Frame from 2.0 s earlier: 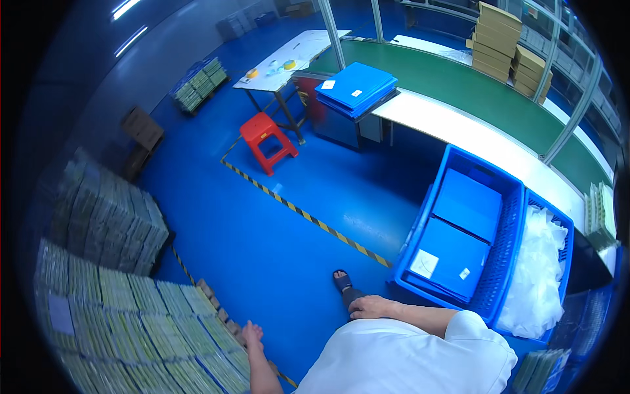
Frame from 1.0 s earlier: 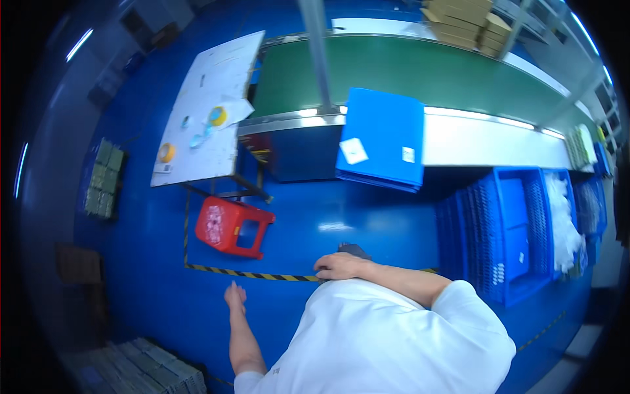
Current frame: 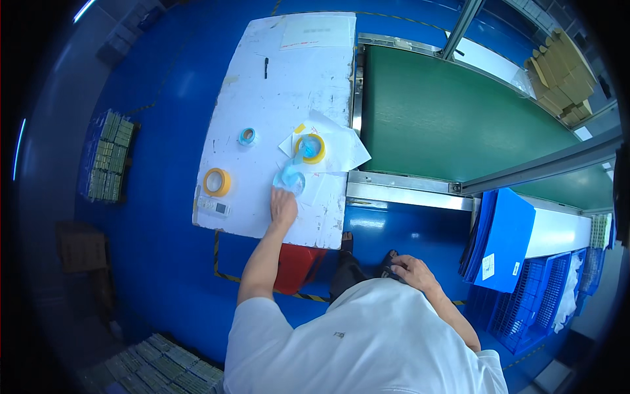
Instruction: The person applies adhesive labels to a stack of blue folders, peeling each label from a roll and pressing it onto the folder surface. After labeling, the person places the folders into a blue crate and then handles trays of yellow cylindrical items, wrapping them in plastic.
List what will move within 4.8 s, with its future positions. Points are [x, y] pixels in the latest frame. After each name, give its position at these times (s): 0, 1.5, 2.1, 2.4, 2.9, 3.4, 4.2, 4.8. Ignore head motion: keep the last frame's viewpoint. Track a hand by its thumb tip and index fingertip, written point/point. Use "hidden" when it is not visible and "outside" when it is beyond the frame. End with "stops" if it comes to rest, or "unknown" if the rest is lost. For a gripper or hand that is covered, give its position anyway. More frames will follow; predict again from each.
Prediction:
strip of adhesive labels: [291, 175] [466, 263] [470, 252] [485, 271] [521, 297] [500, 280] [510, 276] [502, 267]
left hand: [292, 201]/[290, 199] [442, 286]/[443, 279] [456, 254]/[457, 249] [472, 259]/[473, 250] [485, 275]/[487, 256] [484, 281]/[482, 278] [492, 267]/[492, 265] [487, 268]/[488, 264]
right hand: [395, 268]/[395, 263] [458, 227]/[452, 227] [481, 204]/[466, 201] [480, 233]/[459, 240] [501, 292]/[497, 299] [501, 243]/[498, 244] [496, 270]/[497, 262] [495, 257]/[490, 255]

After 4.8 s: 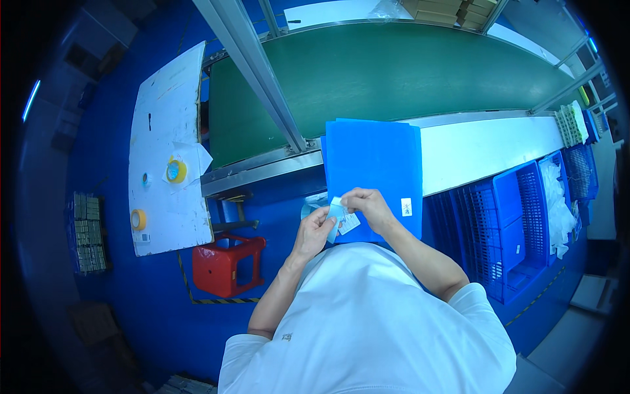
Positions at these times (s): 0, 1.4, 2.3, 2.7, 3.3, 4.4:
strip of adhesive labels: [330, 211] [313, 217] [300, 209] [324, 216] [317, 235] [310, 238]
blue folder with two white stickers: [373, 177] [382, 188] [462, 155] stops
left hand: [334, 217]/[340, 212] [313, 210]/[318, 213] [301, 217]/[297, 206] [327, 219]/[326, 207] [317, 235]/[323, 227] [309, 232]/[313, 232]
right hand: [344, 201]/[340, 201] [376, 251]/[375, 220] [478, 184]/[483, 185] [353, 211]/[351, 191] [324, 227]/[321, 224] [368, 251]/[360, 229]

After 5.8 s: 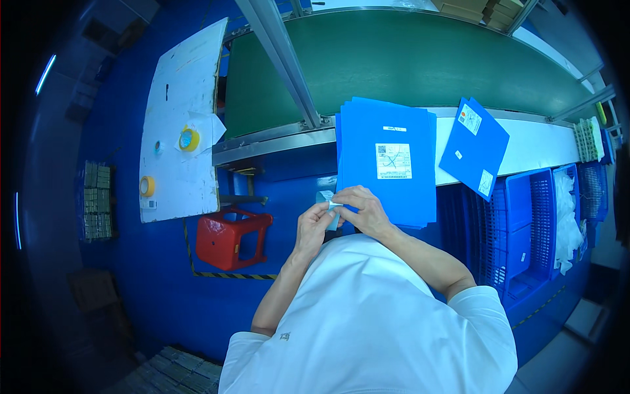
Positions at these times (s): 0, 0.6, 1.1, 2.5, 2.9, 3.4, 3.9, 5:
strip of adhesive labels: [329, 208] [310, 216] [323, 214] [336, 208] [337, 209] [332, 213] [306, 213] [330, 203]
blue folder with large central sticker: [386, 163] [386, 163] [387, 167] [475, 149] [475, 149] [475, 149] [475, 149] hidden
blue folder with orange-dot sticker: hidden hidden hidden [386, 163] [386, 163] [386, 163] [386, 163] [482, 142]
left hand: [333, 212]/[337, 204] [305, 218]/[309, 212] [318, 209]/[321, 202] [337, 209]/[340, 204] [339, 215]/[343, 207] [338, 217]/[341, 209] [299, 213]/[303, 203] [335, 207]/[335, 199]
right hand: [339, 211]/[337, 201] [365, 199]/[366, 193] [378, 227]/[371, 209] [345, 212]/[340, 200] [345, 213]/[343, 200] [345, 214]/[343, 206] [357, 196]/[357, 190] [469, 173]/[467, 164]

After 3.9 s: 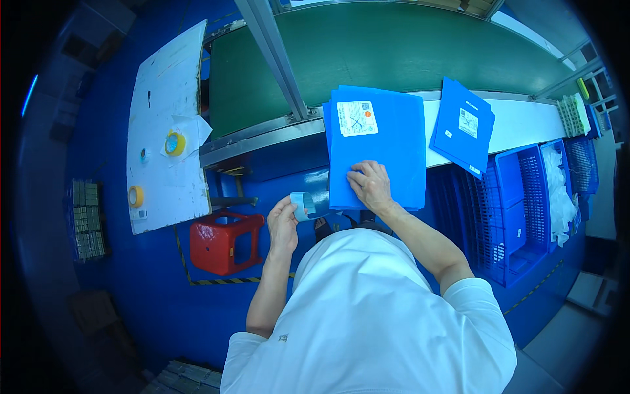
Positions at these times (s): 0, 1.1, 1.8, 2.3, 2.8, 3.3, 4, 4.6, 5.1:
strip of adhesive labels: [301, 205] [325, 191] [336, 210] [316, 221] [321, 215] [328, 196] [338, 202] [311, 205] [317, 202]
blue folder with orange-dot sticker: [377, 147] [469, 122] [465, 128] [465, 128] [465, 128] hidden hidden hidden hidden
plain blue folder: hidden [380, 145] [380, 145] [380, 145] [381, 153] [472, 123] stops
plain blue folder: hidden hidden hidden hidden hidden [379, 147] [379, 147] [379, 147] [402, 128]
left hand: [294, 205]/[297, 195] [331, 195]/[330, 187] [343, 212]/[346, 203] [319, 219]/[320, 211] [317, 213]/[321, 207] [327, 191]/[331, 191] [342, 203]/[345, 195] [312, 205]/[313, 199] [314, 203]/[318, 197]
right hand: [351, 183]/[351, 176] [459, 152]/[456, 144] [346, 208]/[343, 200] [356, 178]/[356, 172] [373, 206]/[363, 190] [459, 152]/[457, 143] [350, 200]/[346, 190] [356, 194]/[354, 184] [423, 167]/[414, 154]

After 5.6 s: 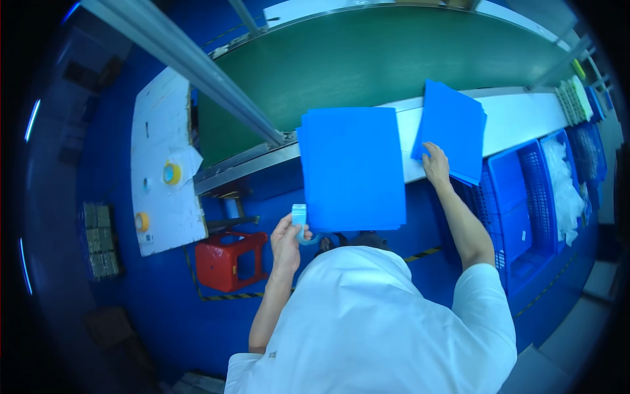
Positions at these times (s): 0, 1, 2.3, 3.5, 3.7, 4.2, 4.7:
plain blue folder: [353, 167] [353, 167] [356, 165] [445, 134] stops
left hand: [299, 224]/[300, 213] [307, 232]/[315, 228] [298, 228]/[301, 221] [309, 237]/[311, 222] [294, 236]/[295, 222] [293, 233]/[293, 219] [296, 238]/[295, 224]
right hand: [424, 155]/[422, 148] [316, 235]/[308, 223] [361, 211]/[351, 200] [323, 203]/[320, 199] [332, 211]/[330, 200] [335, 226]/[332, 216] [337, 217]/[332, 210]

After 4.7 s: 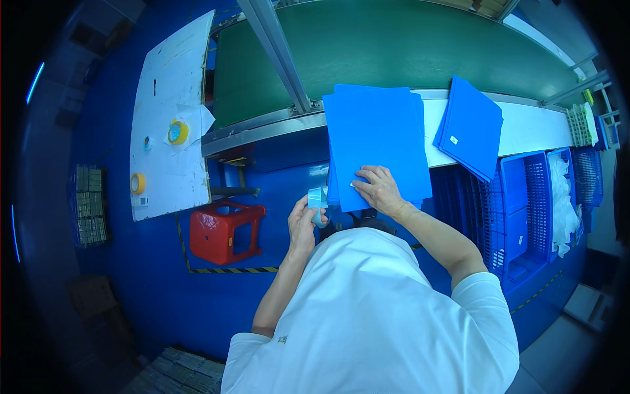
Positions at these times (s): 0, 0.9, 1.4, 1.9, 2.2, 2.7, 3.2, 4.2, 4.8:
strip of adhesive labels: [317, 203] [320, 203] [321, 199] [319, 192] [321, 192] [334, 185] [334, 192] [337, 199] [306, 199]
plain blue folder: [376, 146] [378, 147] [377, 154] [481, 129] [472, 129] stops
left hand: [315, 208]/[314, 194] [320, 208]/[318, 194] [321, 204]/[321, 191] [315, 199]/[317, 186] [317, 197]/[317, 182] [329, 204]/[332, 191] [330, 202]/[336, 197] [333, 199]/[339, 192] [302, 206]/[306, 198]
right hand: [359, 192]/[356, 184] [362, 200]/[360, 184] [380, 208]/[365, 192] [474, 152]/[471, 137] [432, 149]/[432, 145] [334, 180]/[325, 184] [334, 186]/[326, 191] [346, 199]/[342, 191] [351, 167]/[351, 163]

